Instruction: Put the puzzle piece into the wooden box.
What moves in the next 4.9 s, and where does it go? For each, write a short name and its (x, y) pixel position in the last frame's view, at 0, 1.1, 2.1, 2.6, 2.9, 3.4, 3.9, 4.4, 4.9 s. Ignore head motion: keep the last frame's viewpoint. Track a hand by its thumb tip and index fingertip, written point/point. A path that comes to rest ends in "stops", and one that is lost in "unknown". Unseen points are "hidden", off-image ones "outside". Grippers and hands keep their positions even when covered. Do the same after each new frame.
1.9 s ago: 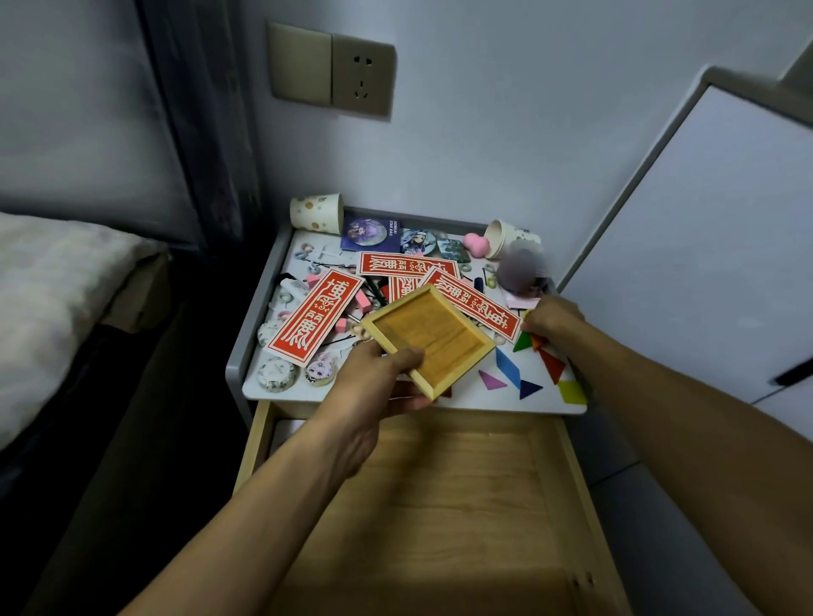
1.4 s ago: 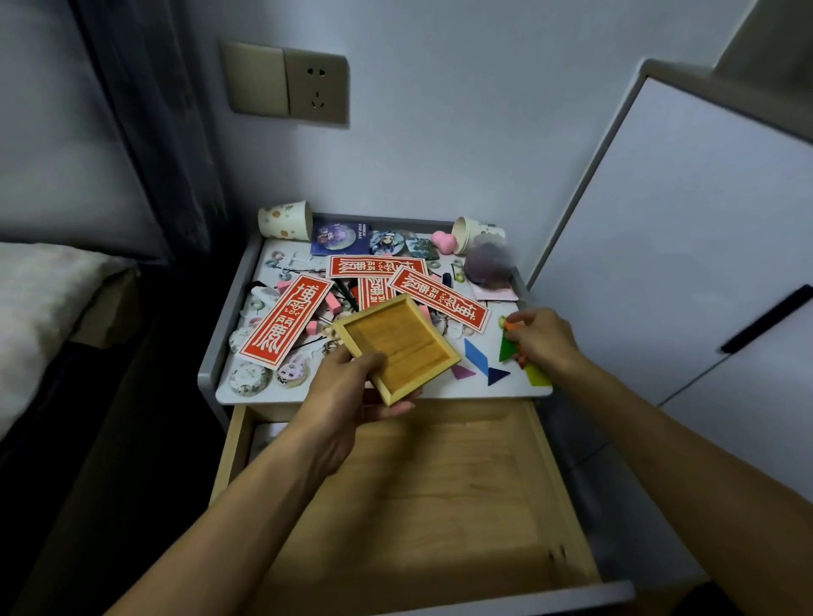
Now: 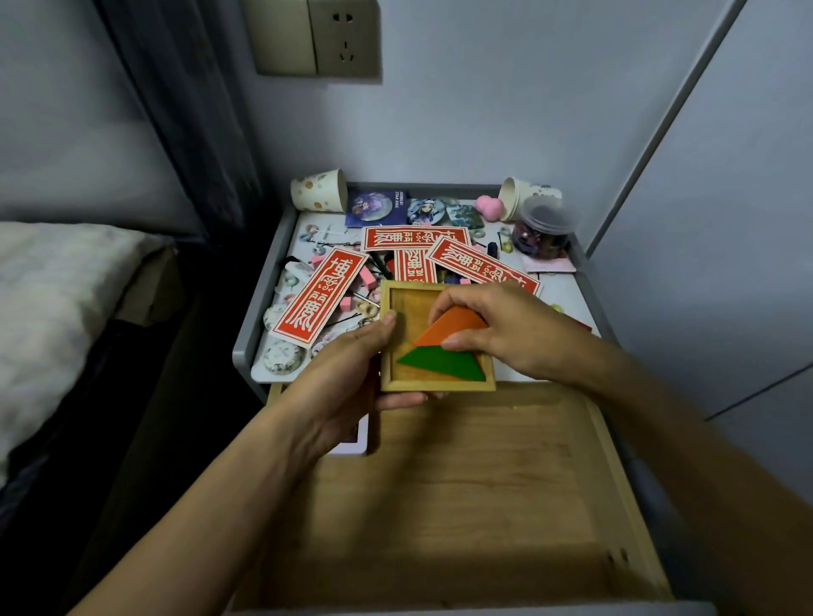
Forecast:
square wooden puzzle tray: (437, 337) (434, 344) (427, 323) (420, 330) (418, 328) (423, 330) (420, 330) (434, 339) (442, 344)
green triangle puzzle piece: (438, 363) (433, 372) (406, 341) (394, 338) (390, 334) (392, 333) (391, 332) (406, 340) (415, 343)
orange triangle puzzle piece: (450, 326) (466, 358) (445, 343) (438, 351) (436, 349) (439, 351) (438, 350) (451, 361) (458, 366)
left hand: (401, 316)/(429, 331) (419, 359)/(423, 322) (411, 334)/(400, 320) (421, 351)/(410, 327) (422, 348)/(401, 319) (424, 346)/(398, 313) (421, 347)/(398, 311) (437, 356)/(416, 322) (444, 362)/(422, 327)
right hand: (435, 345)/(423, 323) (455, 325)/(450, 294) (461, 318)/(460, 317) (453, 330)/(449, 322) (478, 316)/(469, 321) (532, 361)/(546, 350) (553, 331)/(566, 325) (588, 366)/(602, 340) (578, 364)/(592, 354)

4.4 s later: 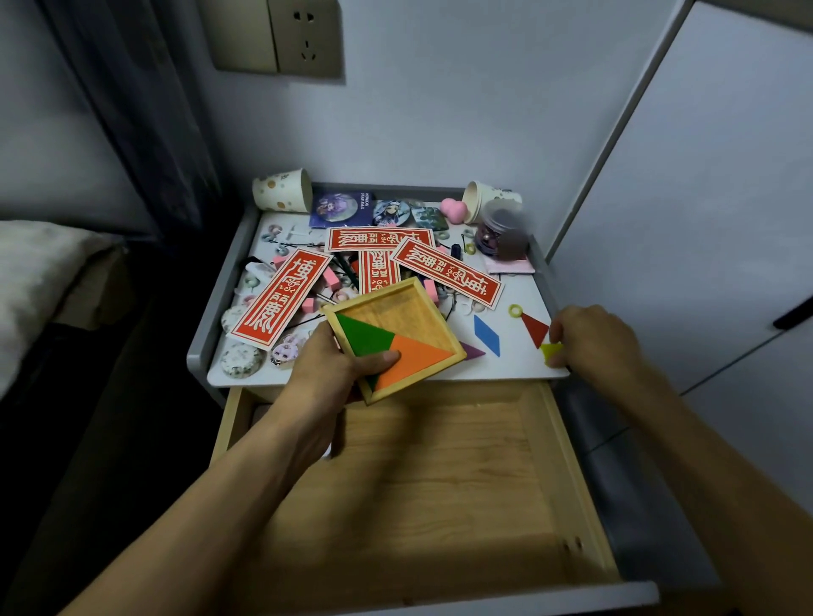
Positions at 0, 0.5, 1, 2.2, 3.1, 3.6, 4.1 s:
square wooden puzzle tray: (395, 338) (402, 343) (428, 364) (400, 370) (395, 370) (382, 358) (379, 358)
green triangle puzzle piece: (367, 339) (376, 343) (398, 356) (366, 353) (361, 351) (345, 341) (344, 341)
orange triangle puzzle piece: (412, 359) (419, 365) (435, 391) (396, 398) (392, 396) (381, 386) (379, 386)
dark purple triangle puzzle piece: hidden hidden (468, 319) (438, 402) (432, 389) (421, 375) (419, 377)
yellow square puzzle piece: (553, 353) (549, 364) (445, 347) (409, 359) (414, 369) (400, 356) (394, 358)
pink triangle puzzle piece: (473, 352) (473, 352) (473, 352) (473, 352) (473, 352) (461, 346) (486, 332)
left hand: (398, 355)/(377, 321) (405, 360)/(384, 327) (419, 386)/(411, 344) (403, 355)/(396, 344) (397, 352)/(389, 339) (382, 342)/(370, 333) (381, 341)/(368, 332)
right hand: (545, 362)/(558, 337) (535, 361)/(548, 350) (431, 334)/(443, 332) (421, 384)/(416, 377) (434, 327)/(419, 319) (453, 348)/(462, 336) (475, 339)/(497, 315)

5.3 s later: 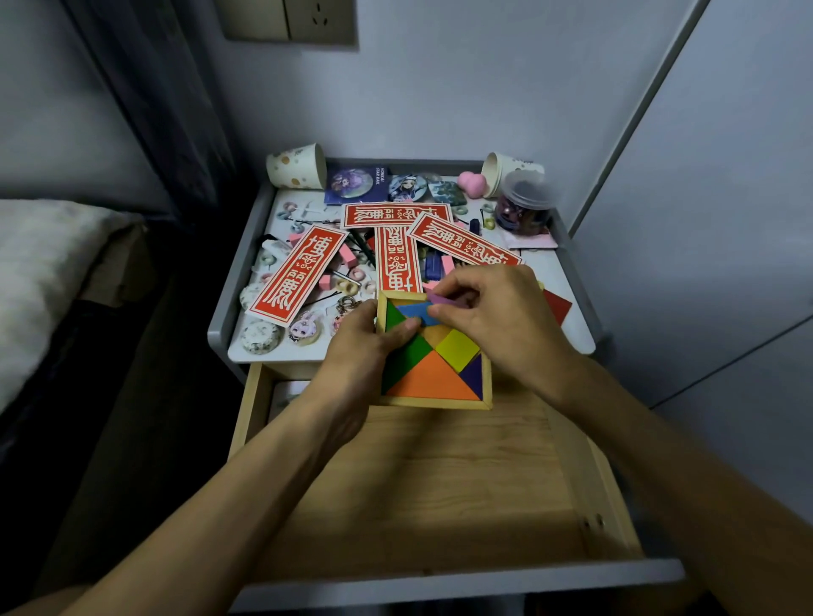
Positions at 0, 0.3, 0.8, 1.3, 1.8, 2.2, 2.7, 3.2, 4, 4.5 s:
green triangle puzzle piece: (405, 353) (407, 356) (402, 358) (395, 352) (391, 352) (389, 351) (392, 353) (395, 356) (379, 328) (380, 327)
dark purple triangle puzzle piece: (473, 373) (476, 379) (469, 378) (464, 374) (461, 369) (460, 363) (462, 368) (465, 371) (458, 369) (459, 368)
yellow square puzzle piece: (457, 349) (458, 355) (452, 354) (446, 351) (443, 345) stops
pink triangle puzzle piece: (443, 300) (440, 304) (438, 310) (419, 333) (419, 332) (420, 328) (424, 330) (429, 334) (413, 330) (413, 329)
blue parallelogram puzzle piece: (418, 312) (421, 321) (401, 313) (409, 311) (413, 312) (402, 309) (403, 311) (408, 314) (401, 312) (402, 311)
red triangle puzzle piece: (558, 306) (558, 306) (558, 306) (558, 306) (558, 306) (551, 299) (542, 315) (533, 332) (483, 264) (443, 310)
left hand: (418, 323)/(418, 308) (418, 322)/(421, 310) (422, 316)/(421, 312) (402, 311)/(411, 310) (408, 309)/(408, 311) (413, 316)/(408, 310) (421, 318)/(412, 311) (430, 322)/(414, 312) (433, 340)/(406, 310) (433, 332)/(408, 308)
right hand: (429, 305)/(429, 297) (424, 311)/(427, 301) (424, 318)/(423, 301) (418, 323)/(417, 314) (441, 295)/(440, 289) (547, 304)/(567, 300) (535, 313)/(552, 307) (516, 324)/(556, 328) (493, 262)/(498, 250) (449, 306)/(455, 284)

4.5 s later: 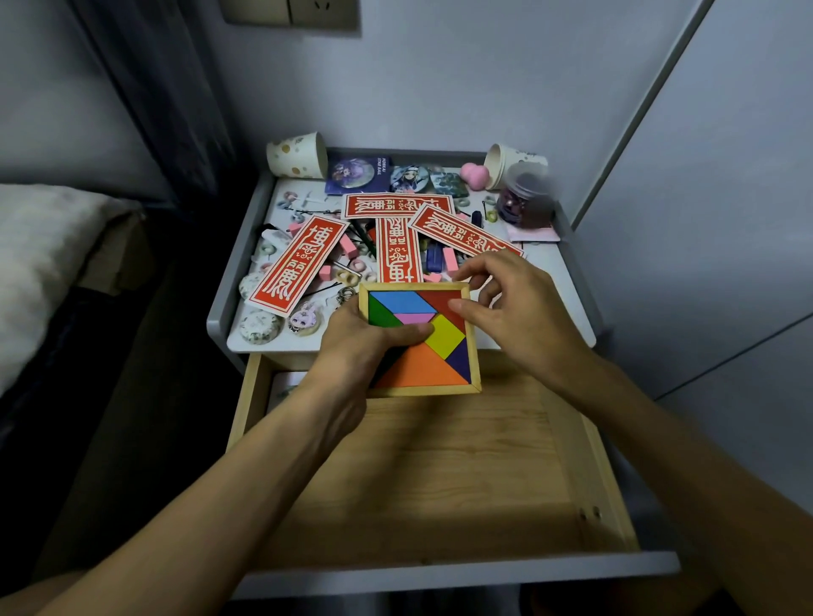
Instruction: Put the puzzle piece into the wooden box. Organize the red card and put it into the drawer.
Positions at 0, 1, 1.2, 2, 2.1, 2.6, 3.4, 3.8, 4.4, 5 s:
square wooden puzzle tray: (418, 339) (390, 332) (378, 338) (319, 477) (311, 476) (304, 478) stops
green triangle puzzle piece: (381, 318) (354, 345) (342, 331) (293, 475) (286, 474) (280, 476) stops
orange triangle puzzle piece: (419, 370) (390, 363) (377, 371) (316, 501) (309, 500) (302, 502) stops
dark purple triangle puzzle piece: (460, 359) (433, 359) (419, 365) (348, 495) (341, 492) (334, 494) stops
yellow square puzzle piece: (443, 337) (414, 329) (400, 338) (338, 474) (330, 472) (323, 473) stops
pink triangle puzzle piece: (414, 320) (387, 314) (378, 323) (321, 463) (312, 462) (305, 462) stops
blue parallelogram puzzle piece: (403, 302) (374, 297) (366, 302) (316, 446) (307, 445) (301, 447) stops
red triangle puzzle piece: (445, 301) (415, 300) (405, 308) (346, 449) (337, 446) stops
red card with white characters: (299, 263) (299, 263) (299, 263) (299, 263) (299, 263) (299, 263) (307, 250) (310, 251) (285, 237) (305, 245)
red card with white characters: (465, 236) (465, 236) (465, 236) (465, 236) (465, 236) (465, 236) (448, 231) (445, 232) (450, 230) (361, 257)
left hand: (434, 324)/(409, 299) (392, 329)/(377, 298) (373, 349)/(356, 294) (238, 410)/(245, 403) (237, 410)/(242, 405) (243, 415)/(242, 414) (322, 274)/(289, 249) (315, 279)/(277, 240) (313, 245)/(273, 216) (301, 256)/(303, 256)
right hand: (450, 297)/(457, 276) (421, 339)/(412, 329) (414, 339)/(404, 345) (351, 466)/(354, 471) (343, 461)/(350, 470) (335, 453)/(349, 473) (446, 251)/(451, 228) (441, 244)/(455, 214) (434, 214)/(434, 199) (322, 229)/(328, 190)

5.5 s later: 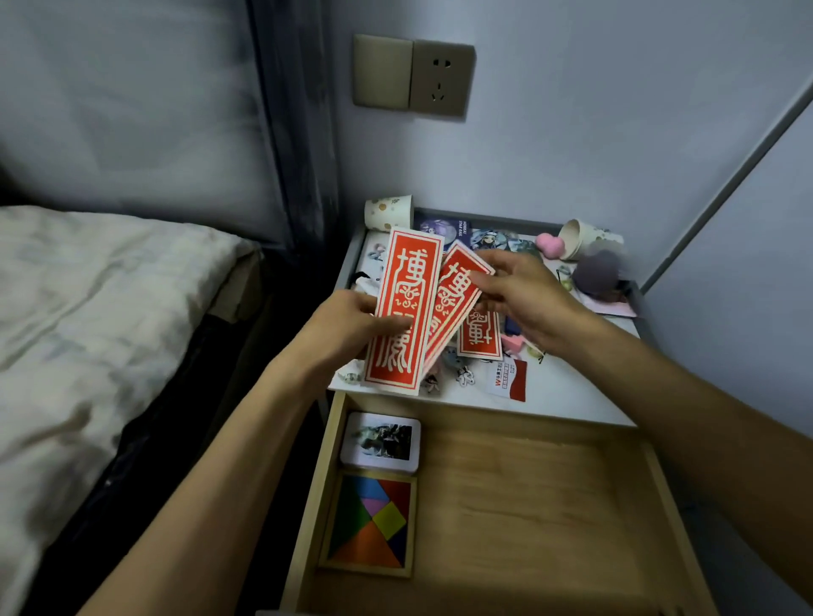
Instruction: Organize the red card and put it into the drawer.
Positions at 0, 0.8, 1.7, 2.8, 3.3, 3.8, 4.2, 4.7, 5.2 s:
red card with white characters: (404, 309) (379, 292) (377, 288) (455, 334) (449, 330) (451, 322) (454, 327) (454, 320) (472, 330)
red card with white characters: (446, 302) (408, 300) (410, 299) (485, 350) (476, 351) (477, 348) (474, 351) (481, 330) (480, 365)
red card with white characters: hidden (457, 261) (485, 293) (520, 340) (499, 339) (501, 332) (499, 338) (532, 342) (520, 359)
red card with white characters: (480, 330) (480, 330) (466, 325) (563, 345) (566, 339) (543, 351) (540, 357) (561, 402) (565, 415)
left hand: (411, 318)/(410, 319) (384, 290)/(381, 282) (383, 283)/(379, 279) (466, 341)/(471, 346) (457, 337)/(456, 337) (458, 329)/(459, 327) (461, 330)/(457, 327) (455, 322)/(461, 322) (476, 335)/(475, 330)
right hand: (471, 273)/(459, 262) (476, 265)/(479, 261) (484, 296)/(492, 292) (536, 344)/(536, 333) (551, 339)/(553, 335) (541, 354)/(539, 343) (552, 344)/(542, 331) (549, 329)/(535, 334) (528, 341)/(519, 351)

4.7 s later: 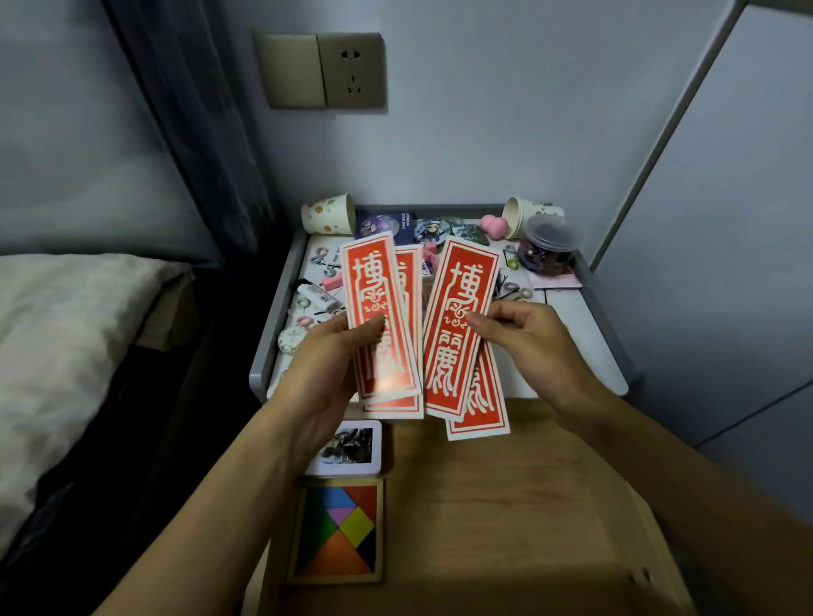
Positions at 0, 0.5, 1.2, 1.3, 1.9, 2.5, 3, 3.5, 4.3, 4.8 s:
red card with white characters: (380, 318) (398, 325) (412, 344) (412, 343) (418, 348) (456, 323) (459, 320) (462, 317) (466, 333) (394, 388)
red card with white characters: (408, 324) (409, 359) (406, 377) (408, 377) (426, 373) hidden hidden hidden hidden hidden
red card with white characters: (457, 329) (446, 348) (433, 362) (434, 362) (439, 370) hidden hidden hidden hidden hidden
red card with white characters: (479, 387) (482, 400) (478, 394) (473, 390) (450, 385) hidden hidden hidden hidden hidden
left hand: (381, 319)/(391, 318) (402, 330)/(405, 324) (412, 344)/(412, 332) (411, 345)/(412, 329) (418, 342)/(421, 328) (434, 367)/(434, 373) (421, 354)/(416, 326) (427, 359)/(427, 336) (448, 370)/(431, 345) (379, 385)/(388, 392)
right hand: (475, 313)/(464, 320) (453, 328)/(449, 340) (443, 341)/(439, 338) (444, 339)/(440, 333) (455, 321)/(471, 293) (477, 296)/(494, 262) (455, 317)/(491, 256) (446, 320)/(493, 257) (450, 328)/(502, 269) (417, 383)/(406, 385)

